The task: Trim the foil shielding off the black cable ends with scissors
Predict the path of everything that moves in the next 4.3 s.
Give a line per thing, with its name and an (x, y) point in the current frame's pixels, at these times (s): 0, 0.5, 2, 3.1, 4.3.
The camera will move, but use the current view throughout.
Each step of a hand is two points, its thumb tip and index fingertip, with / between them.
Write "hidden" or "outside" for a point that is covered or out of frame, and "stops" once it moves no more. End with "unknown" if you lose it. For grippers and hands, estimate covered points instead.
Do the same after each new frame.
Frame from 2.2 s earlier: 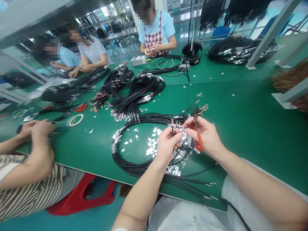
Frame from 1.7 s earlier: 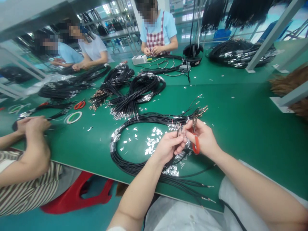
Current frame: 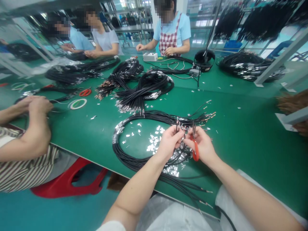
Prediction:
red-handled scissors: (195, 144) (205, 147) (206, 134) (202, 138) (195, 142)
black cables with foil-wrapped ends: (177, 131) (173, 130) (187, 137) (183, 136) (175, 131)
left hand: (186, 131)/(183, 133) (182, 129)/(181, 131) (196, 140)/(191, 138) (191, 138)/(184, 140) (185, 131)/(180, 132)
right hand: (183, 139)/(189, 134) (189, 142)/(188, 142) (196, 131)/(200, 127) (192, 134)/(196, 131) (186, 140)/(188, 134)

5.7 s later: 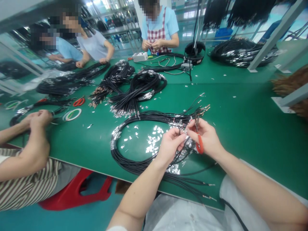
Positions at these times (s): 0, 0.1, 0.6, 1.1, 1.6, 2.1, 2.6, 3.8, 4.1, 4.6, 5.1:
red-handled scissors: (199, 137) (197, 138) (195, 137) (190, 143) (188, 142) (206, 145) (199, 145) (199, 131) (201, 129) (197, 131) (192, 140)
black cables with foil-wrapped ends: (180, 133) (177, 132) (175, 130) (167, 129) (172, 130) (169, 128) (168, 129) (181, 134) (179, 131) (178, 132) (169, 128)
left hand: (188, 134)/(183, 136) (186, 133)/(180, 134) (183, 132)/(182, 134) (175, 126)/(175, 128) (180, 129)/(180, 133) (176, 128)/(174, 131) (177, 130)/(173, 133) (189, 136)/(186, 140) (186, 133)/(181, 135) (186, 133)/(183, 137) (177, 127)/(175, 131)
right hand: (185, 131)/(189, 128) (184, 132)/(189, 129) (184, 132)/(188, 129) (178, 140)/(185, 136) (179, 138)/(183, 135) (189, 141)/(195, 149) (186, 138)/(189, 152) (186, 131)/(191, 128) (189, 126)/(194, 121) (185, 130)/(194, 126) (181, 141)/(184, 134)

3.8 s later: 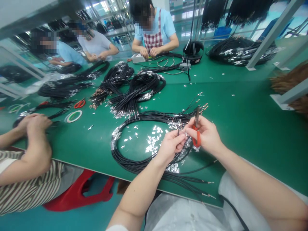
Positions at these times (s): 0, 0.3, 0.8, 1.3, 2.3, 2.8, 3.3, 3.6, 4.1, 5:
red-handled scissors: (196, 130) (198, 128) (195, 130) (191, 139) (198, 133) (197, 134) (193, 137) (196, 134) (188, 138) (186, 137)
black cables with foil-wrapped ends: (179, 133) (177, 130) (176, 131) (167, 127) (173, 129) (180, 133) (176, 132) (176, 131) (171, 129) (167, 129)
left hand: (187, 134)/(185, 139) (184, 132)/(179, 134) (184, 132)/(181, 136) (175, 127)/(173, 131) (181, 130)/(177, 133) (185, 133)/(184, 138) (184, 132)/(179, 134) (184, 133)/(182, 136) (180, 131)/(178, 132) (180, 130)/(176, 130)
right hand: (184, 130)/(189, 127) (187, 125)/(191, 120) (183, 129)/(192, 125) (179, 139)/(183, 133) (183, 129)/(186, 126) (185, 131)/(188, 127) (181, 131)/(186, 128) (183, 128)/(189, 126) (176, 136)/(183, 131) (175, 136)/(180, 131)

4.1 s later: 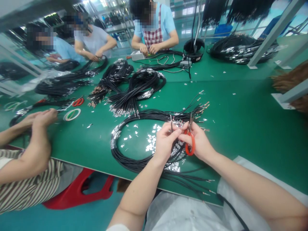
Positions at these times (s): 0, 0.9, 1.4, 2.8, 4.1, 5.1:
red-handled scissors: (190, 137) (188, 136) (190, 137) (191, 143) (200, 128) (194, 139)
black cables with foil-wrapped ends: (172, 128) (168, 128) (168, 128) (166, 126) (187, 134) (178, 130)
left hand: (182, 130)/(180, 131) (181, 129)/(177, 129) (180, 129)/(177, 130) (172, 129)/(170, 133) (195, 136)/(188, 136) (182, 129)/(177, 131)
right hand: (177, 135)/(184, 130) (176, 135)/(182, 130) (178, 136)/(185, 133) (180, 135)/(182, 148) (188, 125)/(195, 123) (182, 138)/(185, 133)

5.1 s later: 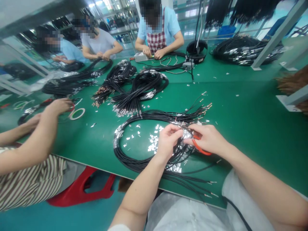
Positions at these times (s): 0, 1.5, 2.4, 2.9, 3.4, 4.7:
red-handled scissors: (196, 140) (201, 133) (198, 139) (192, 144) (191, 142) (199, 146)
black cables with foil-wrapped ends: (180, 131) (189, 135) (184, 132) (181, 133) (182, 132) (174, 132)
left hand: (185, 130)/(180, 132) (193, 138)/(191, 141) (186, 132)/(182, 132) (184, 130)/(181, 128) (183, 129)/(182, 132) (176, 131)/(172, 133)
right hand: (184, 139)/(188, 134) (189, 131)/(195, 127) (186, 133)/(191, 131) (182, 140)/(189, 137) (184, 137)/(189, 134) (187, 138)/(187, 150)

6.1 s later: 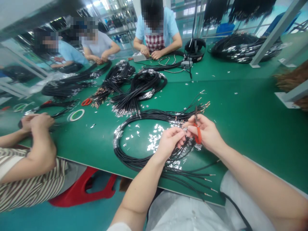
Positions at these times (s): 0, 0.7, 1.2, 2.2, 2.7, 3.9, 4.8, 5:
red-handled scissors: (197, 129) (195, 131) (190, 140) (194, 136) (195, 138) (188, 143) (184, 145) (185, 145)
black cables with foil-wrapped ends: (184, 132) (184, 131) (173, 130) (173, 132) (182, 137) (177, 134) stops
left hand: (186, 132)/(186, 135) (187, 131)/(185, 136) (173, 129)/(173, 131) (174, 132)/(172, 133) (184, 138)/(184, 142) (178, 135)/(175, 135) (176, 130)/(175, 128) (176, 130)/(174, 131)
right hand: (187, 127)/(190, 121) (186, 128)/(191, 123) (180, 138)/(182, 131) (182, 131)/(183, 125) (184, 132)/(186, 131) (181, 137)/(181, 136) (175, 140)/(180, 140) (176, 139)/(180, 139)

